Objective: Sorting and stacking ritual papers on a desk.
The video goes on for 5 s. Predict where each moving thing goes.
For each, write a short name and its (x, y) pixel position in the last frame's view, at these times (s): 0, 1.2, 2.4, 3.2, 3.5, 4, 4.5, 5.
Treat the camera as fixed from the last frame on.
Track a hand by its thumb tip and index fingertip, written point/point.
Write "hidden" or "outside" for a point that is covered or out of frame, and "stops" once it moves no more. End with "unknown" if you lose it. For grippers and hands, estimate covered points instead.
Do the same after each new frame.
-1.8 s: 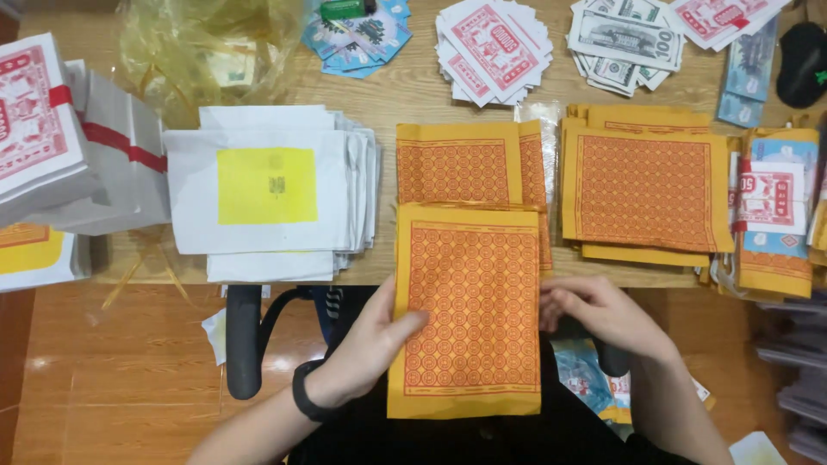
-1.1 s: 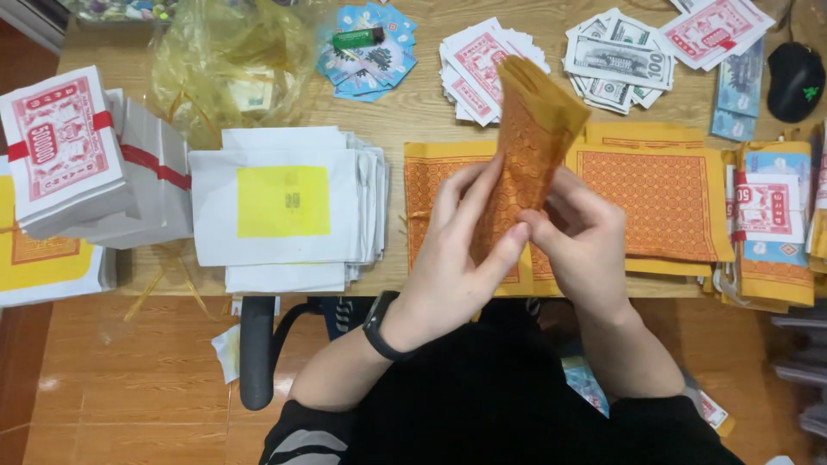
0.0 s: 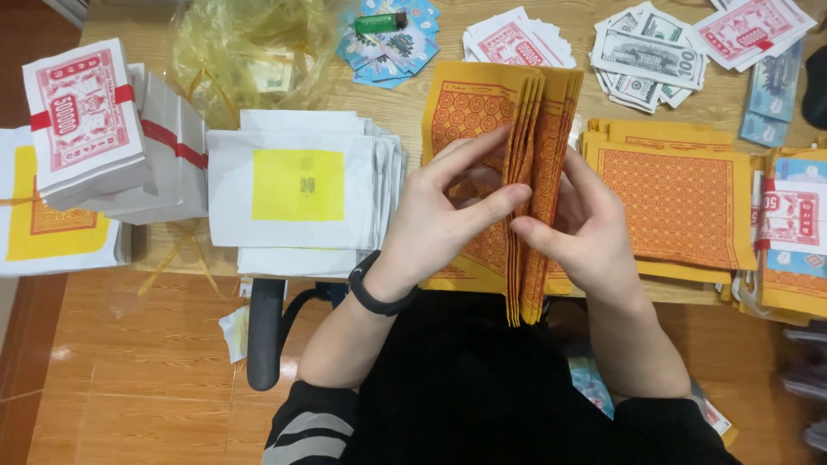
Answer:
orange patterned joss paper bunch: (485, 161) (480, 150) (404, 146) (529, 164) (612, 164) (711, 184) (708, 183) (686, 190)
orange patterned joss paper bunch: (553, 168) (546, 156) (717, 198) (671, 199) (672, 200) hidden hidden hidden
left hand: (519, 192)/(508, 127) (522, 187)/(504, 128) (375, 138)/(381, 115) (493, 149)/(505, 117) (582, 149)/(599, 107) (725, 247)/(775, 248) (681, 245)/(678, 245) (663, 244)/(655, 252)
right hand: (516, 219)/(530, 141) (529, 196)/(525, 145) (775, 188)/(780, 158) (710, 182)/(729, 161) (734, 175)/(755, 158) (797, 173)/(790, 157) (770, 166)/(768, 153) (743, 166)/(754, 150)

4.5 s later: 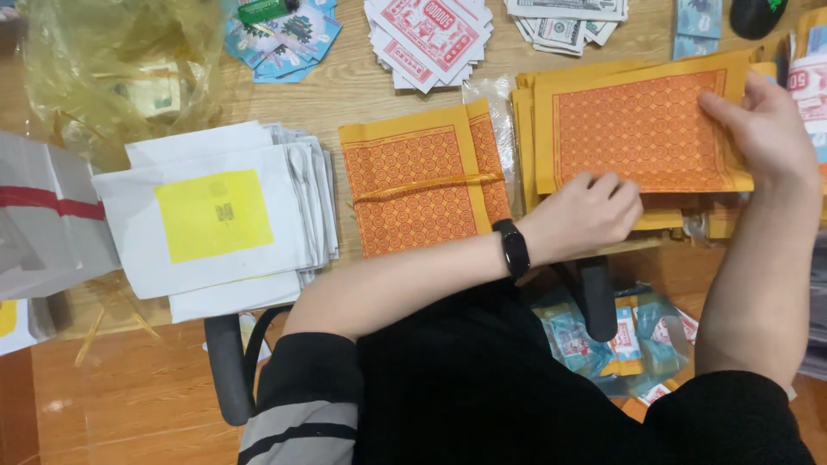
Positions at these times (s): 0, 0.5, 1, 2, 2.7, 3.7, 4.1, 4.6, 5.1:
orange patterned joss paper bunch: (640, 129) (621, 137) (606, 152) stops
orange patterned joss paper bunch: (416, 187) (416, 187) (416, 187) (416, 187) (418, 187) (412, 189) (415, 163) stops
left hand: (622, 200)/(620, 200) (607, 198)/(601, 206) (594, 207)/(593, 214) (451, 280)/(453, 233) (442, 262)/(442, 222) (417, 196)/(417, 162) (439, 191)/(419, 125) (460, 196)/(426, 126) (455, 192)/(427, 129)
right hand: (701, 95)/(698, 81) (675, 99)/(684, 79) (663, 92)/(679, 66) (503, 234)/(487, 211) (487, 228)/(467, 213) (474, 194)/(464, 140) (459, 216)/(467, 136) (456, 218)/(470, 137) (454, 226)/(469, 137)

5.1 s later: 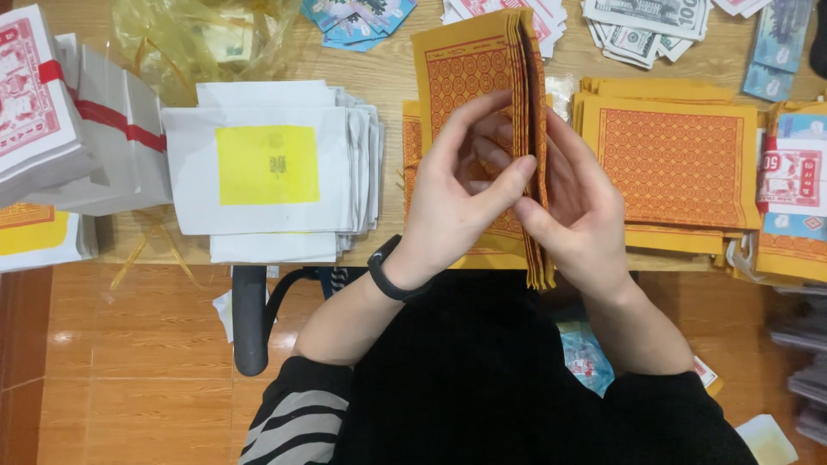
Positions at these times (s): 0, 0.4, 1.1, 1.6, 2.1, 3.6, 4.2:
orange patterned joss paper bunch: (491, 129) (500, 112) (417, 117) (428, 115) (678, 161) (692, 156) (685, 171)
orange patterned joss paper bunch: hidden (539, 121) (684, 155) (678, 157) hidden hidden hidden
left hand: (530, 164)/(511, 99) (522, 164)/(516, 125) (406, 113)/(404, 79) (417, 112)/(416, 78) (656, 223)/(723, 210) (597, 254)/(616, 204) (479, 272)/(486, 220)
right hand: (518, 201)/(549, 115) (547, 199)/(565, 137) (745, 167)/(734, 120) (748, 164)/(746, 135) (759, 177)/(740, 114) (656, 160)/(685, 112) (604, 193)/(625, 142)

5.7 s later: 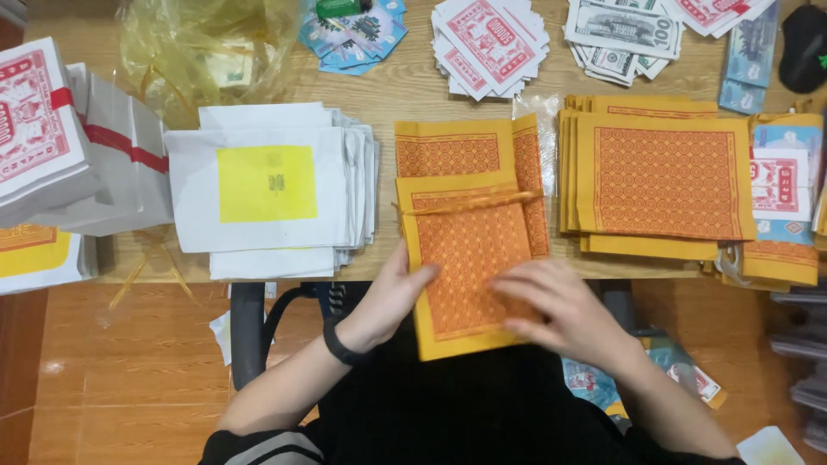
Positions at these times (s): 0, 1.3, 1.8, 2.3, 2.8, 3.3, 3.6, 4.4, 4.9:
orange patterned joss paper bunch: (472, 265) (523, 151) (515, 151) (516, 142) (514, 145) (515, 147) (517, 147) (408, 136) (442, 138)
orange patterned joss paper bunch: hidden hidden hidden hidden hidden hidden hidden (677, 171) (660, 179)
left hand: (438, 266)/(432, 227) (517, 195)/(511, 139) (508, 192)/(503, 140) (507, 194)/(500, 136) (508, 194)/(497, 130) (500, 193)/(498, 135) (510, 198)/(505, 139) (353, 128)/(361, 90) (385, 129)/(395, 96)
right hand: (507, 307)/(498, 283) (510, 208)/(529, 151) (493, 220)/(541, 135) (487, 223)/(535, 130) (494, 216)/(532, 132) (507, 212)/(531, 132) (500, 208)/(541, 138) (735, 181)/(734, 125) (721, 186)/(729, 145)

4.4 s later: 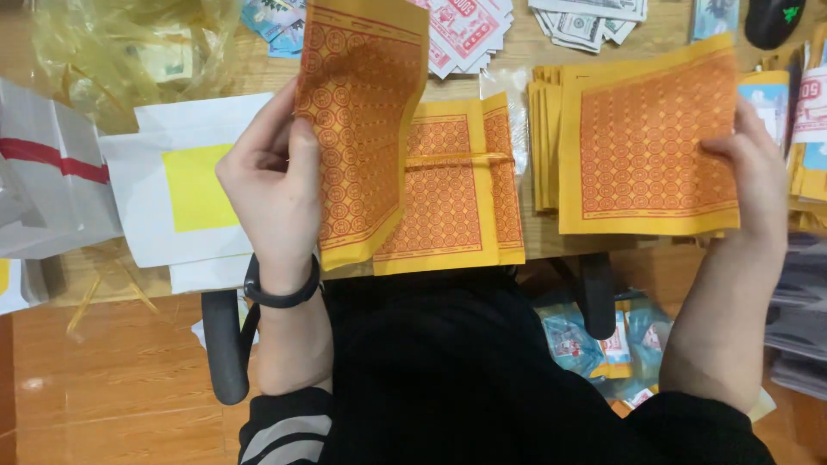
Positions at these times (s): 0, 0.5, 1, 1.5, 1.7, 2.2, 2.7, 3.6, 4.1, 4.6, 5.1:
orange patterned joss paper bunch: (362, 129) (403, 126) (487, 114) (662, 162) (671, 143) (639, 143) (635, 151) (641, 164) stops
orange patterned joss paper bunch: (649, 142) (632, 149) (631, 151) hidden hidden hidden hidden hidden hidden hidden hidden
orange patterned joss paper bunch: hidden hidden hidden (430, 175) (430, 175) (430, 175) (430, 175) (428, 176) (455, 226) (460, 166) (437, 157)
left hand: (301, 124)/(304, 80) (337, 123)/(345, 84) (425, 131)/(441, 89) (654, 246)/(697, 244) (611, 195)/(633, 176) (603, 201)/(597, 208) (503, 282)/(524, 241) (432, 240)/(439, 213) (412, 336)/(431, 236) (426, 224)/(419, 190) (462, 191)/(428, 119)
right hand: (706, 148)/(704, 89) (692, 152)/(699, 108) (720, 124)/(718, 108) (726, 138)/(718, 111) (733, 127)/(732, 104) (709, 112)/(726, 78) (687, 121)/(689, 102) (508, 225)/(469, 185) (504, 227)/(490, 219) (512, 129)/(513, 102) (457, 244)/(473, 159)

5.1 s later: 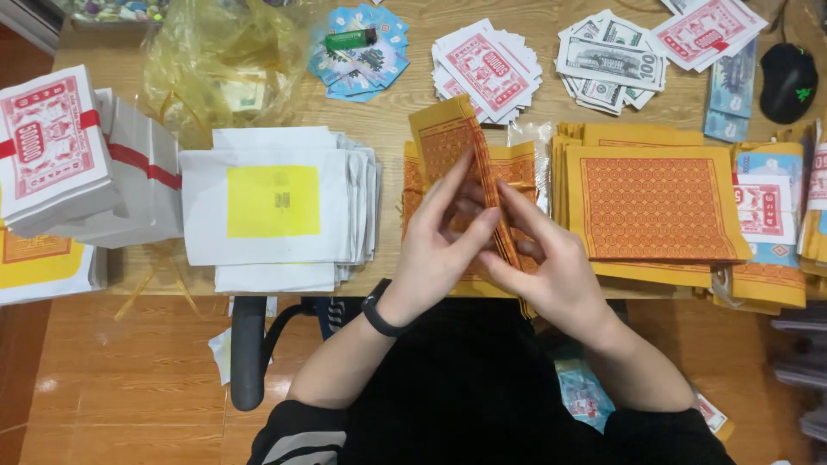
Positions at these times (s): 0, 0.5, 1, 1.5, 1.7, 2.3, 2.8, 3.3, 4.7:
orange patterned joss paper bunch: (472, 181) (461, 175) (455, 172) (457, 172) (465, 171) (399, 175) (403, 180) (501, 120) (666, 202)
orange patterned joss paper bunch: hidden hidden hidden hidden hidden (672, 177) (661, 195) (651, 193) hidden
left hand: (491, 212)/(466, 149) (487, 209)/(470, 159) (496, 209)/(468, 153) (498, 208)/(468, 151) (489, 207)/(473, 162) (382, 173)/(391, 159) (384, 175)/(395, 158) (482, 221)/(507, 192) (490, 258)/(497, 243)
right hand: (482, 262)/(502, 186) (486, 248)/(502, 180) (484, 251)/(504, 181) (491, 245)/(507, 182) (497, 237)/(509, 177) (728, 206)/(728, 163) (715, 213)/(710, 188) (747, 208)/(683, 201) (748, 196)/(757, 175)

